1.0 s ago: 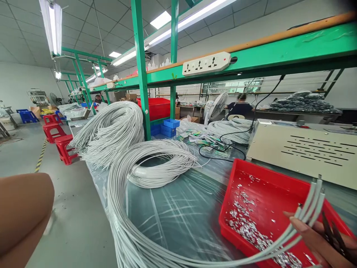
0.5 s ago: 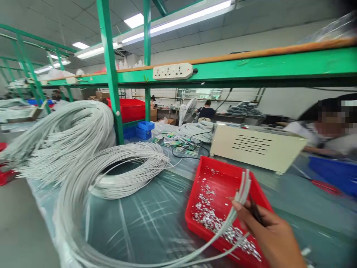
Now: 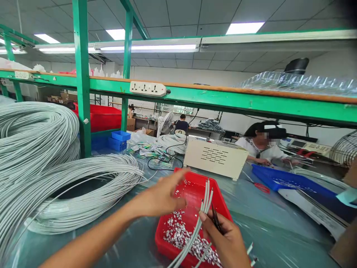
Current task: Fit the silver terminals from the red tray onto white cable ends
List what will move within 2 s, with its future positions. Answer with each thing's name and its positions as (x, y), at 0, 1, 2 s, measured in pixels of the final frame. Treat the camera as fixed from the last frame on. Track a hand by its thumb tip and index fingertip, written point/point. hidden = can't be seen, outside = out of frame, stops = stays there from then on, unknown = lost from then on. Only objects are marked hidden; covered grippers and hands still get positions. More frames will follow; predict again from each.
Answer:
bunch of white cables: (200, 223) (198, 212) (192, 211)
black thread snips: (216, 221) (243, 226) (231, 211)
left hand: (190, 203)/(190, 175) (213, 196)/(210, 201) (211, 199)/(211, 202)
right hand: (200, 211)/(204, 228) (229, 228)/(234, 235) (214, 203)/(215, 208)

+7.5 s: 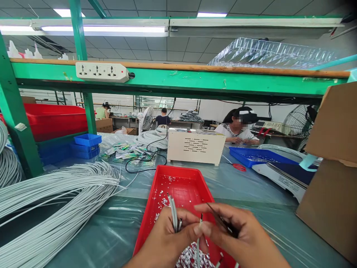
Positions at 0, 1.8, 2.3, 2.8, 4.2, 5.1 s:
bunch of white cables: (176, 219) (117, 212) (130, 212) (155, 220) (164, 210) (167, 212)
black thread snips: (225, 223) hidden hidden (199, 244) (216, 210) (215, 221)
left hand: (207, 223)/(209, 238) (133, 164)/(144, 153) (145, 170)/(155, 161) (165, 190)/(165, 175) (189, 200)/(190, 204) (193, 208)/(198, 210)

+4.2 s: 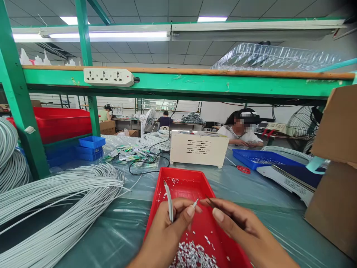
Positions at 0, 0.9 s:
black thread snips: (223, 212) (223, 223)
left hand: (196, 202)/(197, 206) (201, 210)/(206, 213)
right hand: (210, 206)/(201, 198) (202, 224)/(192, 220)

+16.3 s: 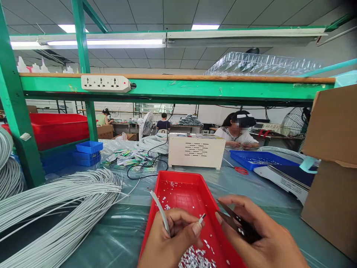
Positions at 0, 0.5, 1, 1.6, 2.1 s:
bunch of white cables: (165, 220) (192, 238) (195, 224) (184, 222) (176, 222)
black thread snips: hidden hidden (247, 218) (221, 220) (223, 221)
left hand: (203, 221)/(199, 226) (228, 261)/outside (205, 217)/(209, 233) (201, 213)/(200, 206) (191, 204)/(194, 214)

